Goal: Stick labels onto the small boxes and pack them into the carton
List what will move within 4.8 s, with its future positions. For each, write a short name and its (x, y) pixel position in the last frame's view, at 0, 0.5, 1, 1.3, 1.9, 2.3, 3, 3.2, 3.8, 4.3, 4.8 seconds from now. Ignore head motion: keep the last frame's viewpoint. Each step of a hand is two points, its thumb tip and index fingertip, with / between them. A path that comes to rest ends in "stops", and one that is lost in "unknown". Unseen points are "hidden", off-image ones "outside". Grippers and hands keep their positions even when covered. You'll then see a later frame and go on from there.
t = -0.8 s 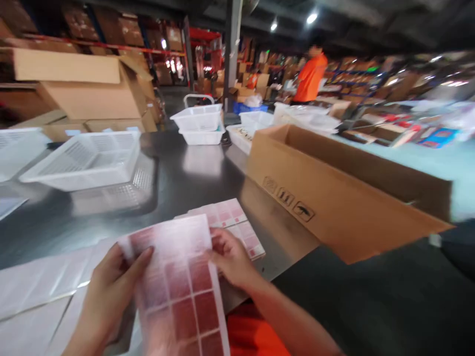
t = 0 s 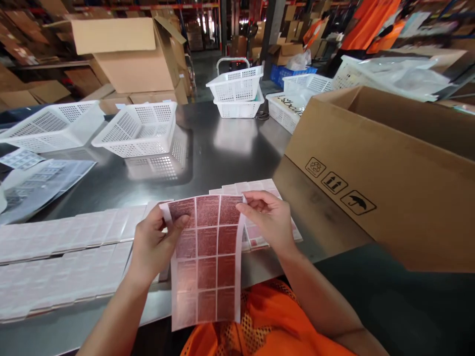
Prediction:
sheet of silver labels: (206, 261) (212, 264) (219, 249) (217, 247) (222, 249) (224, 253) (220, 257) (218, 257) (192, 260) (200, 289) (220, 298)
silver label: (230, 210) (230, 210) (230, 210) (230, 210) (230, 210) (230, 210) (238, 213) (236, 213) (240, 319) (265, 214) (257, 229)
left hand: (186, 216)/(181, 214) (192, 219)/(188, 213) (205, 205)/(201, 198) stops
right hand: (238, 205)/(242, 197) (243, 208)/(243, 210) (251, 199)/(246, 193) (245, 198)/(243, 189) (248, 198)/(246, 197) (250, 197)/(250, 195) (249, 200)/(247, 199) (246, 203)/(244, 204) (270, 310)/(270, 313) (267, 211)/(275, 199) (261, 209)/(266, 204)

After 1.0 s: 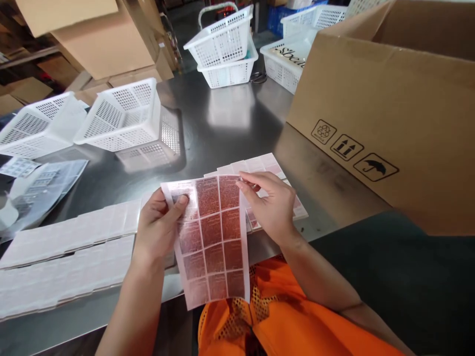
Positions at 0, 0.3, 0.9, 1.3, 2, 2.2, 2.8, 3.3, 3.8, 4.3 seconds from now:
sheet of silver labels: (212, 240) (209, 238) (216, 238) (217, 243) (213, 248) (212, 248) (191, 249) (193, 283) (218, 286) (205, 276)
silver label: (229, 192) (229, 192) (229, 192) (229, 192) (234, 196) (233, 196) (242, 300) (265, 192) (258, 207) (258, 211)
right hand: (243, 181)/(237, 174) (237, 181)/(234, 171) (241, 180)/(238, 178) (243, 178)/(243, 176) (241, 182)/(239, 181) (239, 186)/(236, 187) (268, 301)/(268, 303) (264, 192)/(274, 177) (258, 189)/(264, 183) (251, 189)/(258, 192)

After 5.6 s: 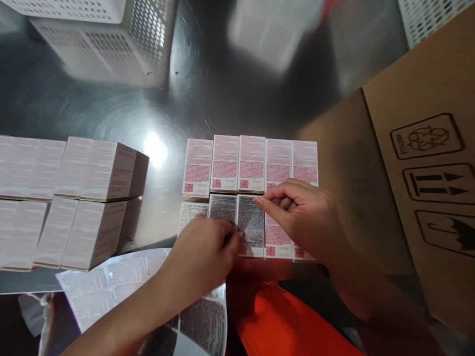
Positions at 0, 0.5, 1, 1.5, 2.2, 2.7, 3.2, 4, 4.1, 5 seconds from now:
sheet of silver labels: (141, 302) (145, 311) outside outside hidden outside hidden (124, 264) (107, 293) (139, 258)
silver label: (164, 250) (164, 250) (164, 250) (164, 250) (164, 250) (164, 250) (124, 230) (182, 330) (214, 182) (203, 163)
left hand: (240, 232)/(233, 257) (240, 232)/(230, 256) (215, 237)/(195, 264) unknown
right hand: (258, 196)/(266, 206) (261, 196)/(268, 199) (264, 254)/(254, 222) (166, 300)/(206, 225) unknown

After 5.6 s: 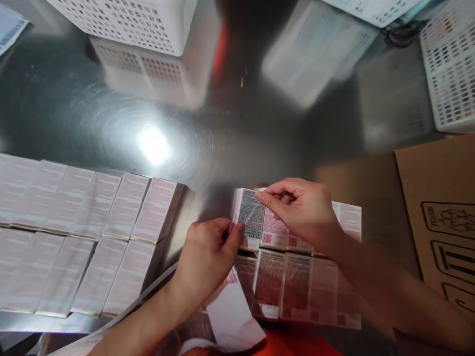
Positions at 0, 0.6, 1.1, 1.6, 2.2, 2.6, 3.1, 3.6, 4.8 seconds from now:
sheet of silver labels: (204, 318) (206, 317) (207, 321) outside outside outside hidden hidden hidden
left hand: (241, 222)/(232, 251) (242, 223)/(230, 251) (243, 223)/(229, 250) (245, 246)/(223, 263) (187, 316)/(171, 257) outside unknown
right hand: (258, 192)/(261, 196) (258, 192)/(261, 197) (258, 194)/(261, 197) (256, 201)/(265, 176) outside/(315, 279) unknown

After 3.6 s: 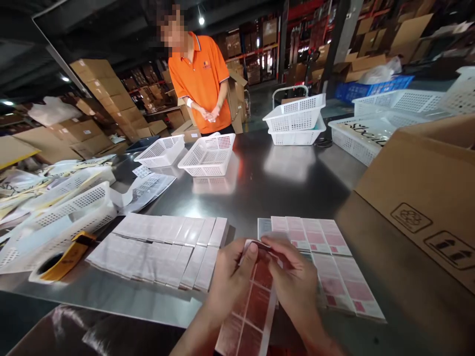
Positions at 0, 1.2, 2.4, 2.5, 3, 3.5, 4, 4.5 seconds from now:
sheet of silver labels: (249, 302) (255, 297) (246, 274) (246, 272) (273, 280) (269, 271) (269, 267) (269, 265)
silver label: (258, 253) (255, 253) (295, 216) (294, 216) (286, 225) (282, 230) stops
left hand: (256, 245)/(266, 253) (248, 242)/(253, 241) unknown
right hand: (262, 248)/(262, 241) (258, 245)/(263, 237) (300, 219)/(306, 209) (299, 219)/(304, 209) (288, 215)/(291, 214) (281, 216)/(285, 222) stops

